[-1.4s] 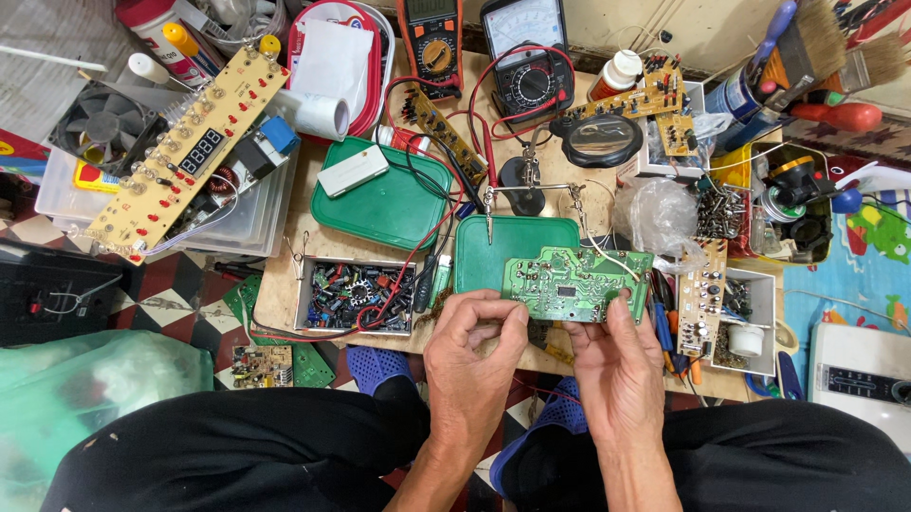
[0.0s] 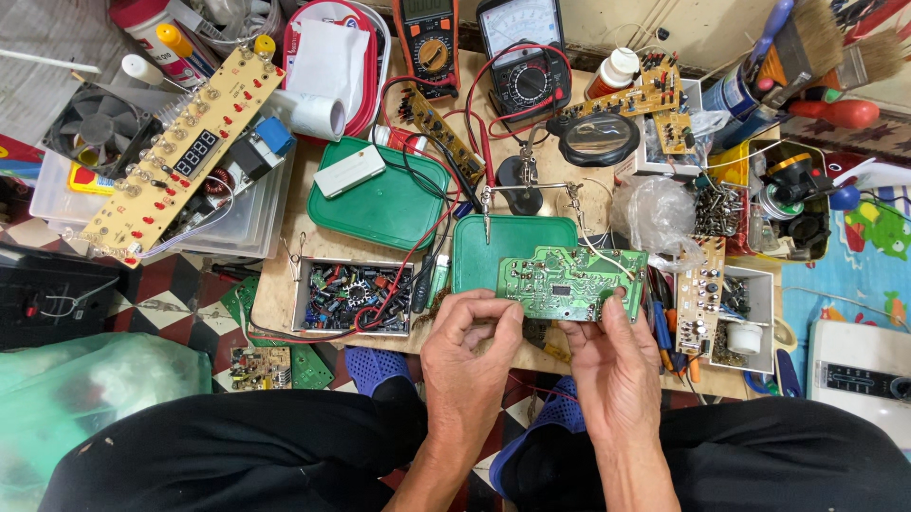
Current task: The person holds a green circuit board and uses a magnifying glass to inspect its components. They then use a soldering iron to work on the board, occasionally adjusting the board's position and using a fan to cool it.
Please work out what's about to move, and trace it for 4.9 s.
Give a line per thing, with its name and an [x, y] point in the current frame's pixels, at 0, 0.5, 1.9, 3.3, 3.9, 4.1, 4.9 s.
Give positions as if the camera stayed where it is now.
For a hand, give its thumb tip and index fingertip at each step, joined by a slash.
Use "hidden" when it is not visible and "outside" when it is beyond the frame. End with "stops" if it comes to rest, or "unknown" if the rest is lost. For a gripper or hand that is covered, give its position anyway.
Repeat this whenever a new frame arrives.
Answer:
green circuit board with attached wires: [574, 284] [572, 285] [568, 286] [561, 288] [532, 280] [507, 285] [521, 277]
left hand: [517, 314]/[516, 310] [516, 312]/[514, 308] [513, 313]/[516, 313] [515, 319]/[516, 325] [499, 322]/[497, 323] [486, 326]/[490, 330] [488, 329]/[493, 328]
right hand: [611, 304]/[610, 280] [610, 305]/[610, 281] [606, 305]/[605, 285] [599, 304]/[595, 294] [574, 281]/[569, 266] [552, 273]/[548, 262] [518, 322]/[509, 314]

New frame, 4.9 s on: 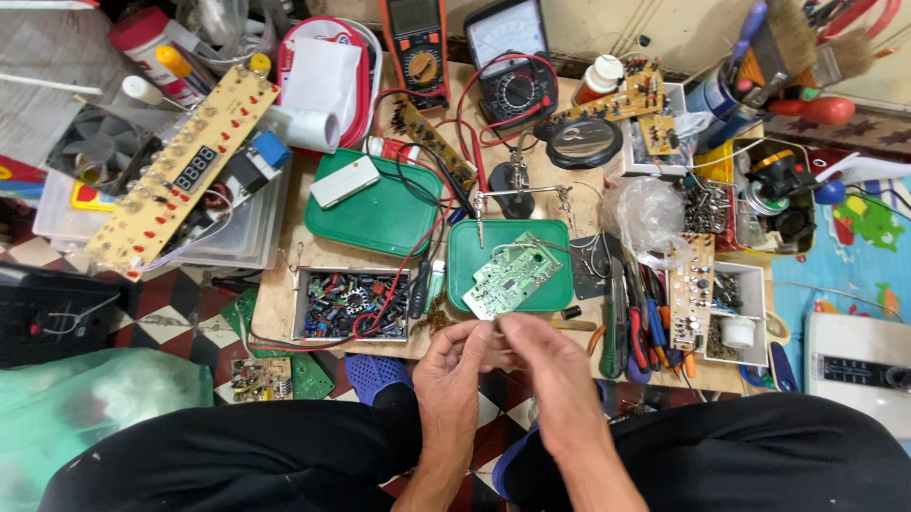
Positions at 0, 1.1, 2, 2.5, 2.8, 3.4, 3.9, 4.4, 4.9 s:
green circuit board with attached wires: [512, 276] [512, 276] [512, 276] [512, 276] [512, 276] [512, 276] [527, 267] [460, 324] [428, 371]
left hand: [482, 329]/[486, 329] [484, 338]/[489, 336] [455, 376]/[427, 336] [465, 346]/[470, 344] [464, 345]/[468, 343] [484, 289]/[472, 276] [526, 291]/[495, 255] [483, 325]/[458, 298] [396, 316]/[436, 317]
right hand: [509, 321]/[501, 314] [553, 309]/[547, 306] [490, 342]/[484, 341] [476, 355]/[480, 360] [475, 355]/[479, 361] [525, 362]/[523, 362] [578, 350]/[567, 351] [562, 340]/[551, 344] [510, 332]/[504, 339]

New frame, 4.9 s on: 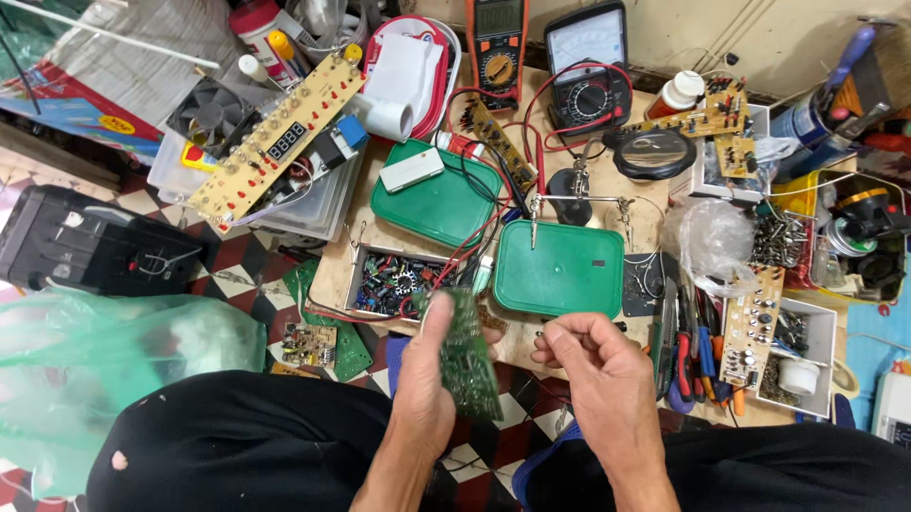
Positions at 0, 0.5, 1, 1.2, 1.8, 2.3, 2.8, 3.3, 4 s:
green circuit board with attached wires: [467, 356] [477, 348] [393, 274] [362, 320] [228, 434] [356, 477] [239, 464] [423, 466] [526, 425]
left hand: [445, 299]/[480, 308] [442, 296]/[477, 308] [363, 272]/[370, 259] [278, 264]/[349, 277] [252, 316]/[278, 297] [385, 389]/[407, 360] [285, 369]/[304, 331] [435, 379]/[445, 362] [533, 359]/[538, 359]
right hand: [552, 332]/[544, 338] [546, 337]/[533, 340] [565, 336]/[558, 340] [560, 329]/[554, 310] [559, 373]/[551, 373] [495, 372]/[487, 369] [490, 406]/[447, 367] [501, 332]/[485, 331] [532, 338]/[522, 327]

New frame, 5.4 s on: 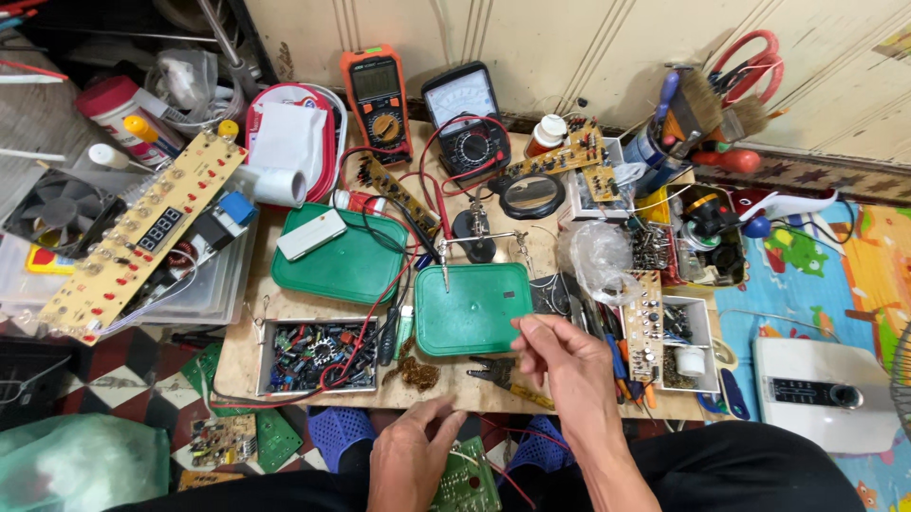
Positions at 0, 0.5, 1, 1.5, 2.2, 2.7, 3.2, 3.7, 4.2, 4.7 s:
green circuit board with attached wires: [465, 481] [432, 484] [416, 477] [415, 483] [401, 480] [369, 455] [403, 418] [403, 394] [398, 396] [400, 385]
left hand: [460, 418]/[448, 395] [444, 392]/[443, 376] [422, 383]/[427, 377] [429, 390]/[435, 385] [424, 386]/[430, 386] [352, 372]/[383, 365] [342, 376]/[370, 371] [381, 381]/[359, 371] [384, 386]/[353, 377] [393, 387]/[385, 352]
right hand: [526, 325]/[510, 324] [443, 399]/[440, 396] [461, 407]/[459, 404] [456, 406]/[449, 370] [456, 402]/[452, 404] [483, 400]/[482, 406] [492, 395]/[492, 396] [466, 414]/[465, 417] [452, 429]/[453, 424] [456, 425]/[458, 428]

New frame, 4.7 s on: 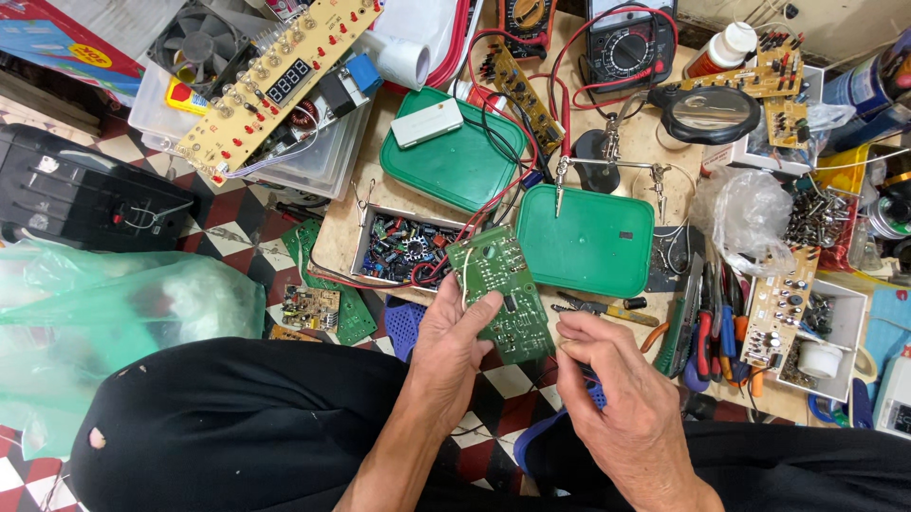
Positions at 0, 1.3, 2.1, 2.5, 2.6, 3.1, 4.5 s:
green circuit board with attached wires: [501, 294] [504, 293] [505, 290] [506, 291] [506, 291] [503, 293] [483, 284]
left hand: [497, 294]/[490, 258] [498, 297]/[491, 272] [500, 299]/[490, 273] [501, 299]/[492, 272] [501, 299]/[493, 271] [521, 308]/[503, 275] [512, 304]/[483, 274]
right hand: [562, 349]/[566, 351] [568, 337]/[562, 340] [567, 339]/[563, 342] [570, 337]/[564, 341] [571, 337]/[563, 341] [567, 338]/[561, 340] [529, 330]/[531, 314]

